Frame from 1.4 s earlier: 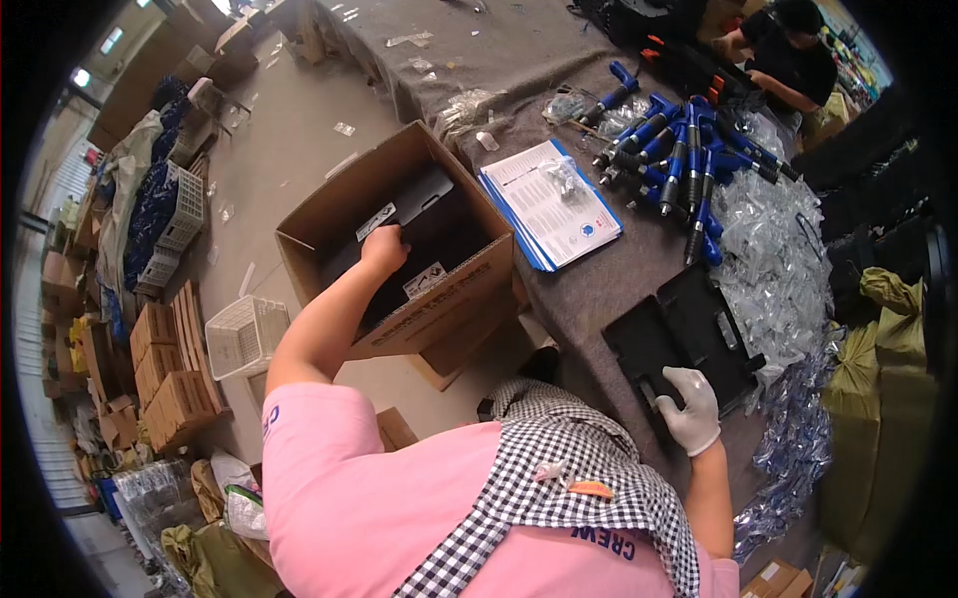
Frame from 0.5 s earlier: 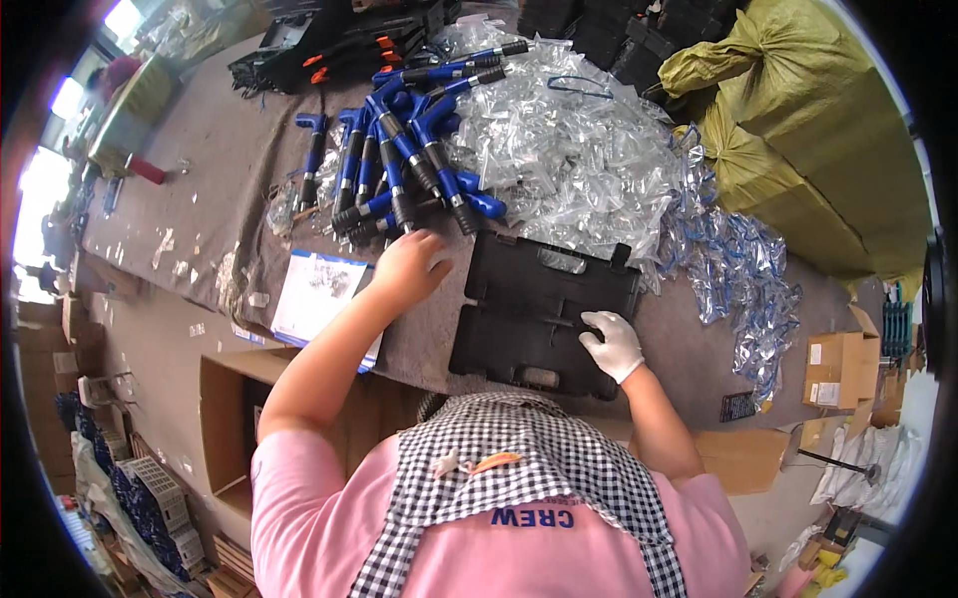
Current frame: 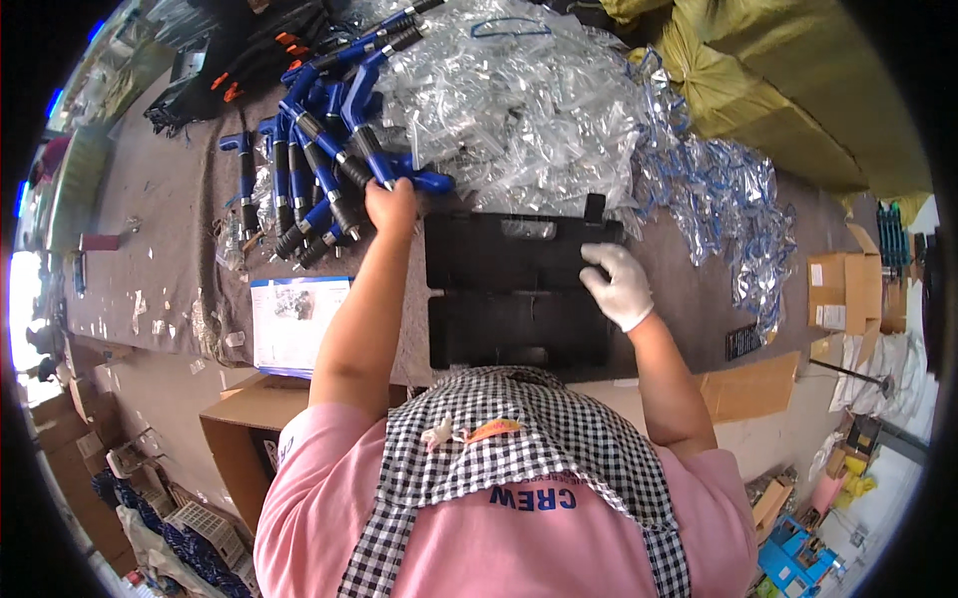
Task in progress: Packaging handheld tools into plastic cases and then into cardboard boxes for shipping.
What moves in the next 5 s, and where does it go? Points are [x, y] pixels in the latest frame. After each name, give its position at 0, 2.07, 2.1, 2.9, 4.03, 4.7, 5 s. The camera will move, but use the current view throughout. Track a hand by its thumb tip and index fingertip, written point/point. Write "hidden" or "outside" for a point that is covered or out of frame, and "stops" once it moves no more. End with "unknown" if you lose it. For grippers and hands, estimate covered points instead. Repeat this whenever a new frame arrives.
blue and black handheld nail gun: [367, 138] [526, 313] [528, 314] [533, 314] [542, 307] [533, 331] [533, 331]
left hand: [401, 179]/[386, 178] [447, 323]/[440, 288] [447, 325]/[439, 287] [446, 305]/[426, 284] [448, 297]/[435, 287] [461, 294]/[449, 285] [459, 293]/[453, 294]
right hand: [588, 271]/[589, 252] [567, 329]/[570, 299] [570, 328]/[572, 300] [518, 332]/[527, 300] [514, 324]/[512, 302] [600, 294]/[603, 284] [604, 307]/[607, 299]

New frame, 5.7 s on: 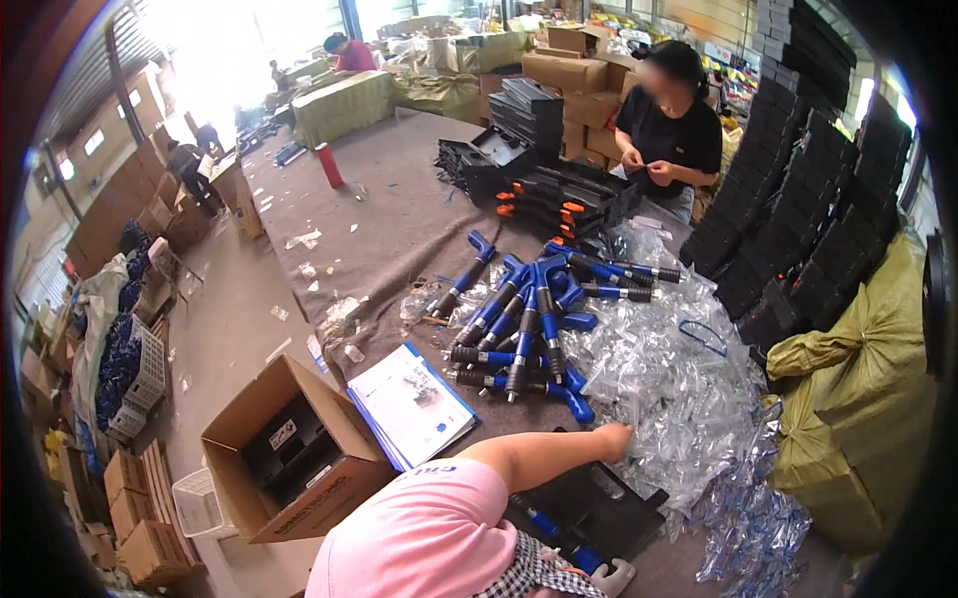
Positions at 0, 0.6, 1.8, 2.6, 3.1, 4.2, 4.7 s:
small clear bag of parts: hidden hidden [615, 401] [519, 529] [519, 525] [499, 518] hidden
blue safety glasses in clear bag: hidden hidden [751, 560] [620, 577] [574, 545] [518, 522] hidden
white and blue instruction sheet: [412, 404] [412, 404] [412, 404] [412, 404] [412, 404] [417, 378] [527, 510]
left hand: [616, 456]/[623, 437] [618, 449]/[618, 436] [633, 395]/[624, 397] [506, 530]/[538, 513] [503, 528]/[516, 509] [434, 362]/[428, 352] [585, 529]/[572, 518]
right hand: [611, 562]/[615, 560] [711, 547]/[736, 546] [763, 552]/[756, 536] outside/[637, 580] [593, 565]/[595, 556] [531, 538]/[542, 517] [569, 536]/[568, 524]

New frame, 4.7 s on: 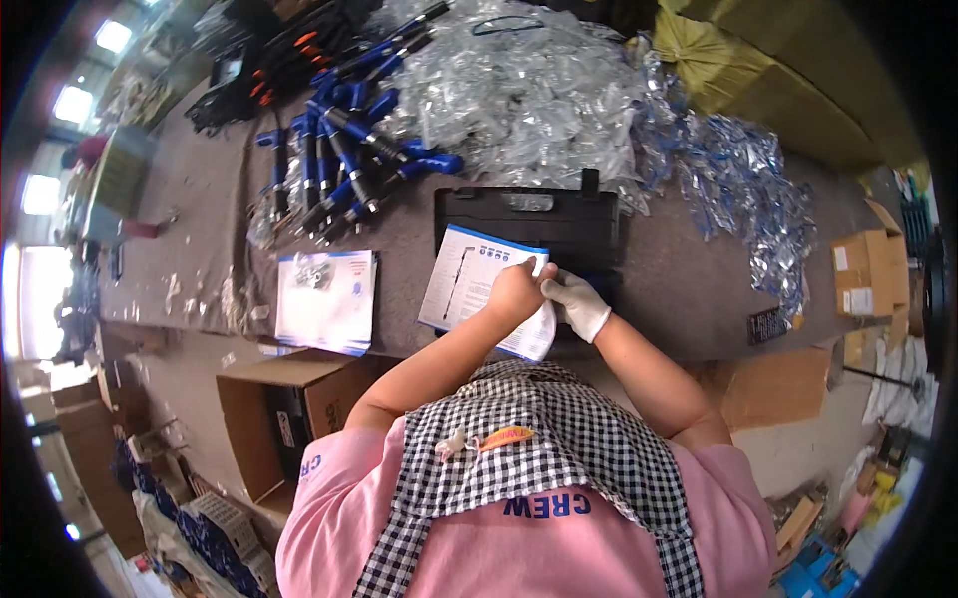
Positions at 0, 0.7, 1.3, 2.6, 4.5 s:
black plastic tool case with white label: [539, 257] [539, 257] [539, 257] [544, 293] [551, 295]
white and blue instruction sheet: [482, 290] [525, 264] [525, 247] [528, 287] hidden
left hand: [552, 265]/[535, 265] [524, 274]/[529, 245] [536, 280]/[543, 242] [499, 304]/[521, 246] [489, 314]/[477, 294]
right hand: [541, 282]/[535, 273] [577, 271]/[582, 272] [584, 266]/[582, 230] [540, 294]/[547, 252] [560, 288]/[564, 267]

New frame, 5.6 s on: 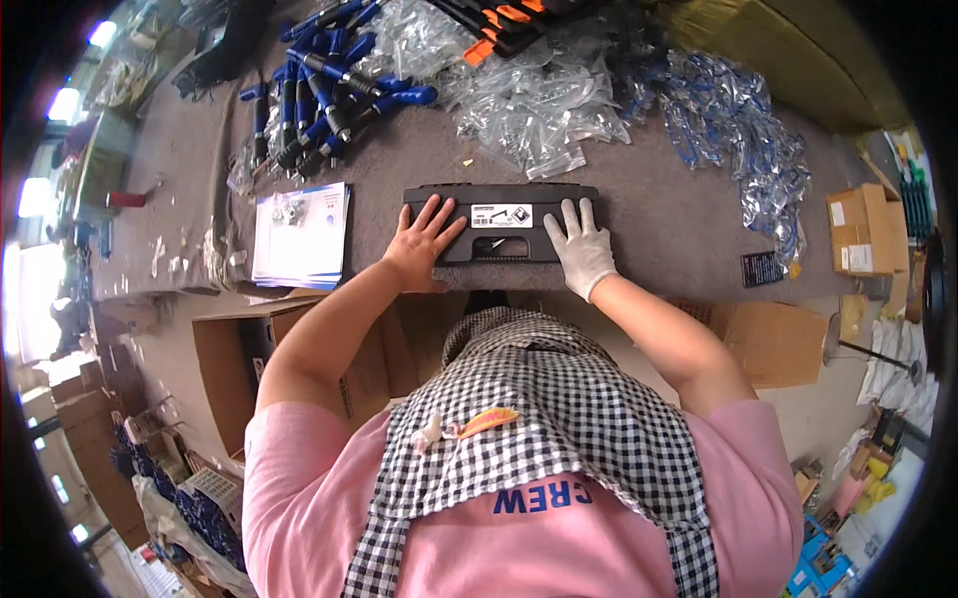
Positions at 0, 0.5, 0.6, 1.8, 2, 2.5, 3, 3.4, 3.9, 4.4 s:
black plastic tool case with white label: [500, 226] [498, 227] [503, 225] [424, 263] [358, 285] [218, 371] [242, 397] [273, 379] [314, 378] [308, 387]
open brown cardboard box: [277, 371] [277, 371] [277, 371] [277, 371] [277, 371] [277, 371] [277, 371] [277, 371] [271, 391] [301, 360]
left hand: [441, 286]/[460, 218] [443, 267]/[460, 219] [447, 267]/[464, 218] [395, 299]/[389, 279] [345, 328]/[322, 307] [227, 374]/[190, 314] [259, 413]/[255, 413] [309, 416]/[296, 416] [343, 372]/[345, 375] [287, 446]/[293, 446]
right hand: [573, 251]/[551, 217] [565, 252]/[547, 217] [564, 249]/[548, 216] [468, 248]/[440, 219] [412, 257]/[380, 232] [227, 349]/[206, 346] [210, 342]/[183, 333] [247, 321]/[223, 312] [263, 337]/[241, 324] [265, 274]/[266, 265]

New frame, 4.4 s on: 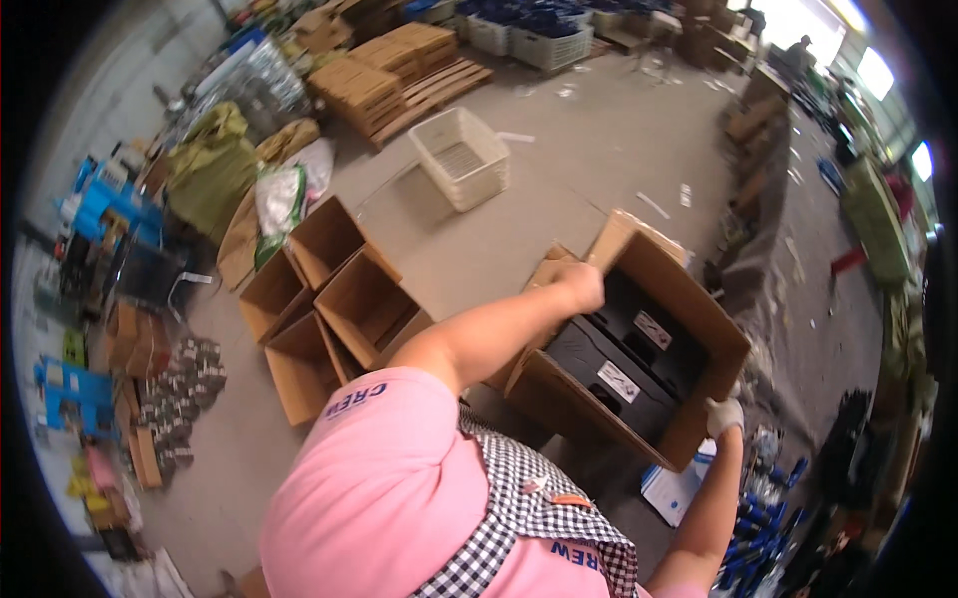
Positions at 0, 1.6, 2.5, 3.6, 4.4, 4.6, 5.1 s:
black plastic tool case with white label: [614, 383] [434, 226] [403, 223] stops
black plastic tool case with white label: [650, 335] [453, 181] [419, 201] stops
open brown cardboard box: [629, 351] [448, 196] [405, 187] stops
open brown cardboard box: [371, 306] [371, 306] [362, 300] [336, 228] [603, 374] stops
open brown cardboard box: [307, 369] [307, 369] [307, 369] [272, 113] [716, 226] [704, 238] [689, 242]
left hand: [591, 293]/[584, 289] [388, 193]/[381, 201] [383, 264]/[382, 262] [291, 168]/[286, 168] [684, 281]/[686, 278] [684, 290]/[685, 289] [633, 283]/[662, 248]
right hand: [707, 404]/[710, 405] [577, 242]/[575, 245] [454, 257]/[460, 262] [375, 290]/[383, 298] [583, 462]/[571, 455] [604, 465]/[588, 463] [599, 482]/[582, 480]

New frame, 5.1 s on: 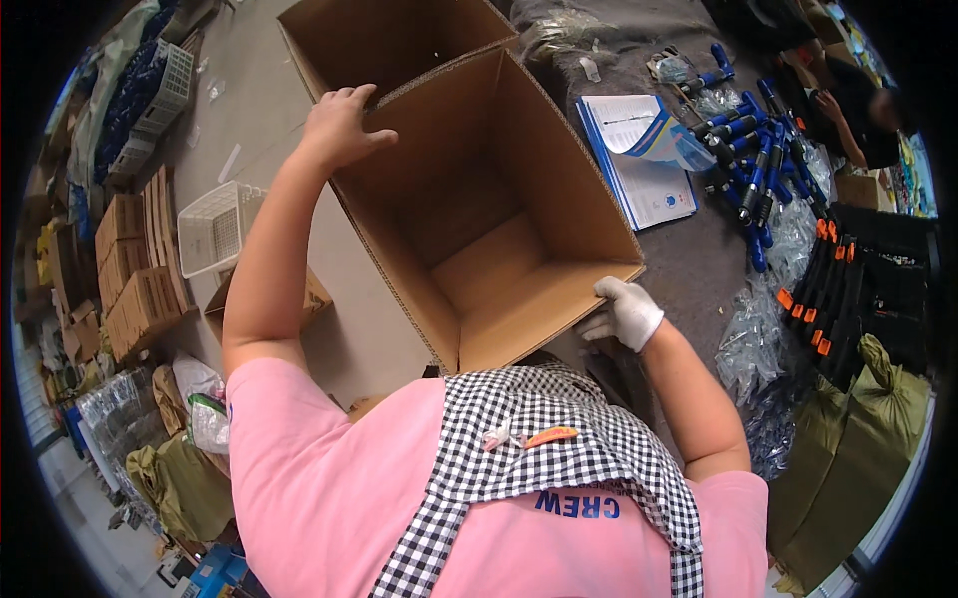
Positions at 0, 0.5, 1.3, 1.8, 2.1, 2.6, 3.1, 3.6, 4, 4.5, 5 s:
open brown cardboard box: [486, 217] [507, 264] [509, 203] [569, 123] stops
open brown cardboard box: [392, 42] [402, 24] stops
stack of open black cases with orange latches: [846, 292] [846, 292] [846, 292] [846, 292] [846, 292] [846, 292] [826, 312] [821, 301] [828, 312] [788, 257] [695, 346]
left hand: [389, 137]/[369, 82] [373, 271]/[359, 268] [392, 267]/[385, 288] [347, 241]/[301, 219] [680, 297]/[707, 262] [804, 320]/[786, 289] [824, 297]/[808, 266] [821, 276]/[812, 273] [810, 253]/[802, 266] [825, 151]/[816, 165] [746, 322]/[741, 319]
right hand: [595, 285]/[583, 295] [651, 259]/[645, 267] [666, 243]/[683, 212] [642, 367]/[651, 352] [724, 358]/[732, 350] [832, 432]/[814, 430] [795, 387]/[799, 386] [814, 334]/[813, 327] [856, 344]/[851, 331] [810, 401]/[813, 379] [626, 370]/[633, 362]

